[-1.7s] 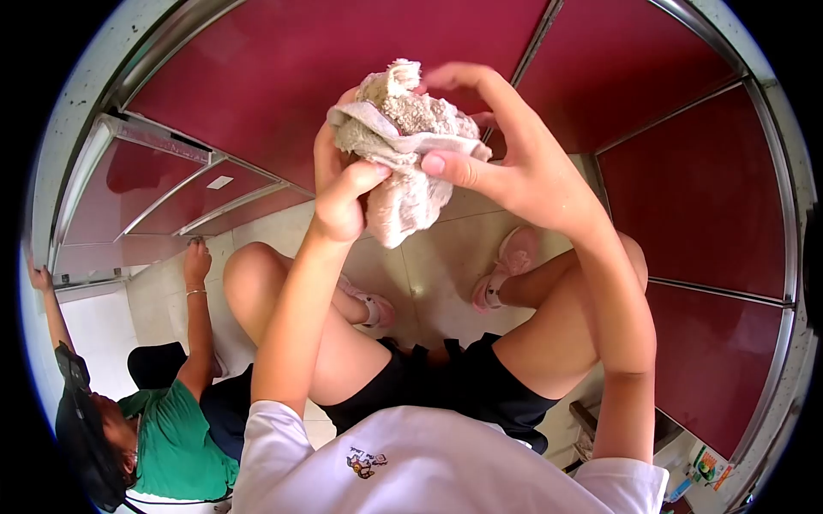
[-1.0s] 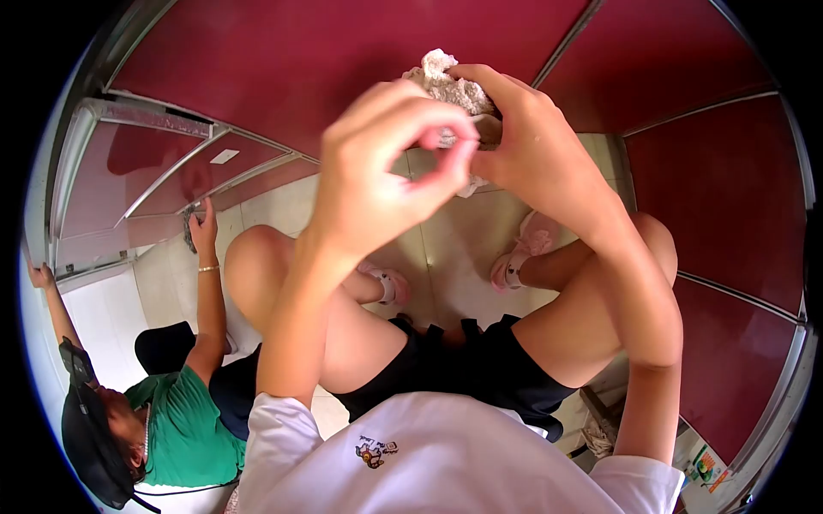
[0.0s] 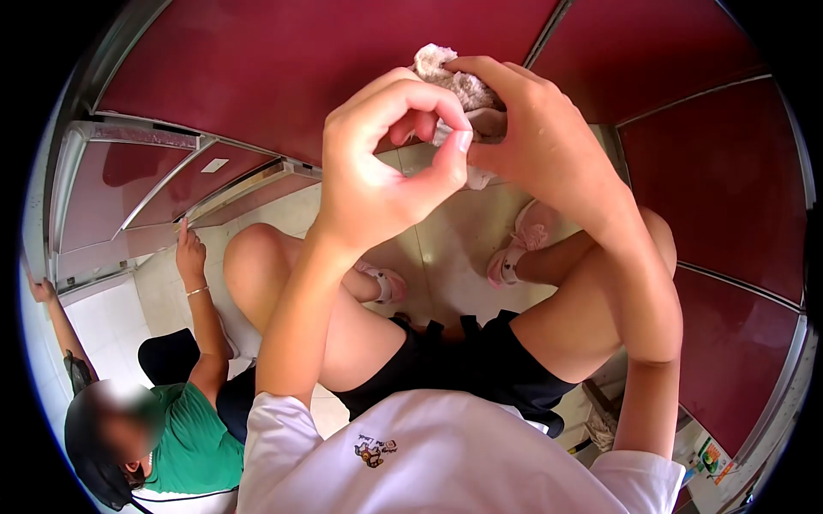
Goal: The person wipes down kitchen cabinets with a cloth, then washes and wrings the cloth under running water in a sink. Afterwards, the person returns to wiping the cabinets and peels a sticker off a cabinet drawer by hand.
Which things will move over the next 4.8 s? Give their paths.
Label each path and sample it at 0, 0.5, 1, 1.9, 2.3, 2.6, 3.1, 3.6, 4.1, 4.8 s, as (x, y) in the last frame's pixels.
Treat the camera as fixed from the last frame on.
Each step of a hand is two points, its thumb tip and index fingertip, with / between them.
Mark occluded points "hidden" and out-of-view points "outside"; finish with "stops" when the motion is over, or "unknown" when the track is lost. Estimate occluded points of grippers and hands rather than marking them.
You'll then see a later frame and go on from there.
beige cleaning cloth: (457, 93) (471, 105) (473, 107) (471, 99) (448, 124) (420, 151) (415, 148) (414, 127) (392, 120) (426, 102)
left hand: (458, 134)/(455, 127) (459, 130)/(457, 120) (464, 121)/(458, 115) (428, 70)/(445, 54) (407, 63)/(459, 76) (396, 76)/(423, 96) (391, 69)/(413, 100) (393, 56)/(412, 85) (335, 56)/(377, 64) (411, 82)/(406, 37)
right hand: (463, 143)/(461, 76) (471, 142)/(478, 84) (472, 143)/(474, 76) (472, 89)/(480, 84) (445, 119)/(465, 112) (420, 141)/(441, 131) (420, 151)/(418, 128) (410, 134)/(410, 116) (434, 83)/(443, 53) (459, 58)/(413, 58)

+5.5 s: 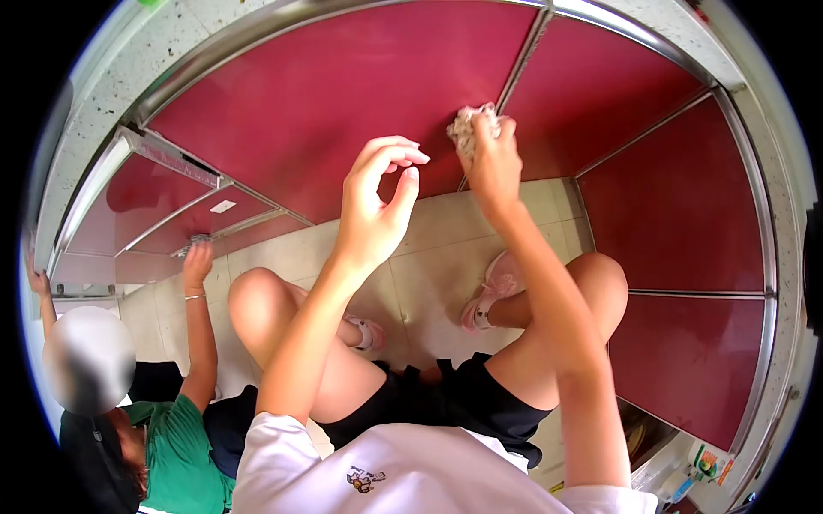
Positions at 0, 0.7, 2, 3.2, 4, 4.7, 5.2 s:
beige cleaning cloth: (471, 128) (499, 113) (466, 86) (344, 92) (276, 95) (208, 143) (263, 208)
left hand: (414, 169)/(421, 159) (379, 166)/(389, 162) (400, 201)/(411, 195) (423, 272)/(422, 270) (425, 268)/(421, 264) (409, 289)/(394, 292) (415, 295)/(401, 295)
right hand: (462, 144)/(474, 116) (498, 97)/(511, 95) (451, 87)/(476, 73) (371, 67)/(392, 54) (339, 80)/(303, 76) (255, 120)/(216, 116) (298, 203)/(274, 192)

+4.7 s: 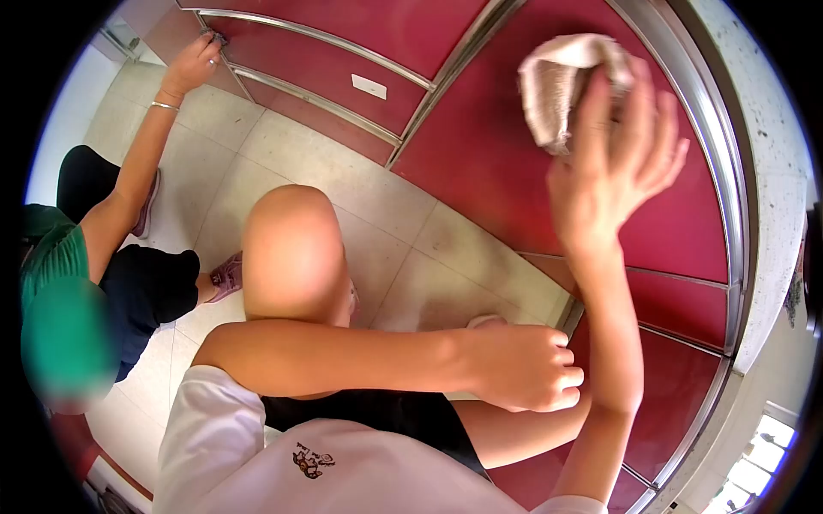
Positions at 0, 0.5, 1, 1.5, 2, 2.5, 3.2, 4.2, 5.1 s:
beige cleaning cloth: (570, 87) (417, 142) (366, 241) (350, 222) (389, 228) (485, 88) (506, 169) (626, 239) (600, 255)
left hand: (547, 387)/(539, 384) (547, 393)/(538, 386) (507, 398)/(500, 394) (484, 373)/(480, 372) (484, 361)/(479, 359) (499, 391)/(499, 389) (502, 385)/(508, 386) (531, 420)/(542, 417) (528, 389)/(545, 390)
right hand: (588, 122)/(587, 72) (451, 174)/(443, 139) (384, 230)/(380, 226) (365, 228)/(383, 215) (393, 221)/(396, 208) (469, 79)/(495, 75) (480, 176)/(479, 169) (608, 218)/(622, 224) (585, 249)/(587, 251)

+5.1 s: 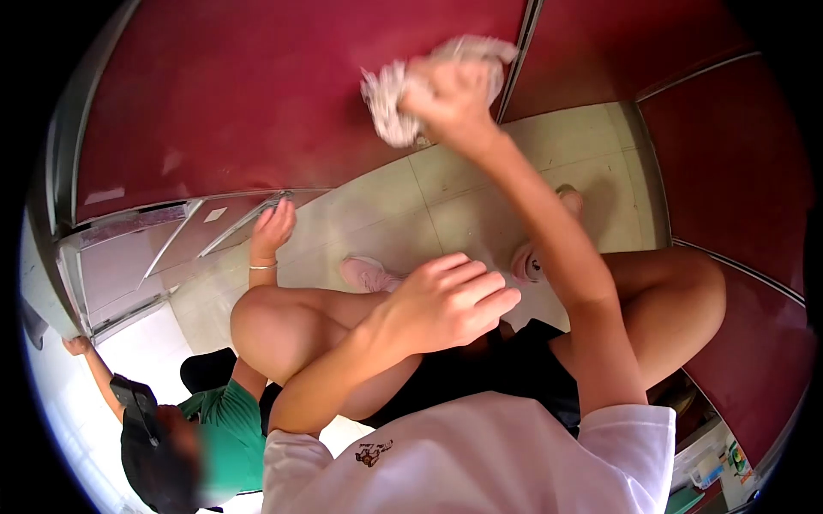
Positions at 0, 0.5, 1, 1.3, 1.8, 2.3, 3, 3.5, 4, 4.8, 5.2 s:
beige cleaning cloth: (424, 87) outside (469, 129) (466, 138) (445, 139) (333, 192) (311, 182) (360, 87) (315, 194) (324, 188) (247, 194)
left hand: (484, 305)/(505, 295) (491, 298)/(511, 291) (425, 265)/(439, 265) (451, 298)/(465, 292) (448, 361)/(453, 362) (375, 320)/(372, 318) (365, 333)/(351, 334) (398, 360)/(382, 362) (358, 311)/(334, 322) (349, 284)/(335, 286) (256, 259)/(242, 259)
right hand: (411, 102)/(404, 105) (426, 24)/outside (482, 120)/(505, 114) (473, 130)/(479, 130) (466, 119)/(456, 114) (349, 166)/(341, 162) (346, 154)/(344, 147) (381, 83)/(396, 32) (321, 180)/(328, 168) (327, 175)/(320, 169) (266, 166)/(256, 171)

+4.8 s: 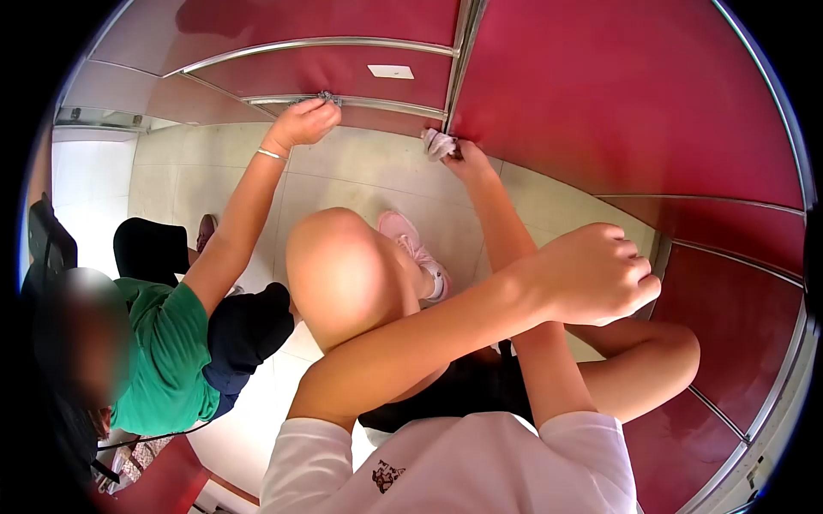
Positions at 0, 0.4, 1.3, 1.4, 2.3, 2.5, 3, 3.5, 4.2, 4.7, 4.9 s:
beige cleaning cloth: (440, 144) (504, 114) (645, 242) (641, 203) (757, 228) (774, 233) (771, 229) (768, 223) (770, 237) (759, 235) (759, 216)
left hand: (628, 293)/(624, 290) (630, 234)/(633, 227) (642, 196)/(641, 186) (656, 207)/(643, 167) (664, 277)/(673, 277) (669, 282)/(676, 286) (668, 315)/(678, 326) (667, 306)/(675, 318) (662, 306)/(670, 319) (665, 316)/(674, 327) (662, 312)/(672, 325)
right hand: (451, 135)/(446, 124) (539, 113)/(520, 104) (645, 303)/(659, 265) (682, 288)/(714, 211) (752, 227)/(771, 226) (769, 229)/(789, 232) (762, 231)/(782, 229) (758, 229)/(777, 224) (762, 237)/(787, 233) (749, 240)/(778, 229) (745, 225)/(775, 212)

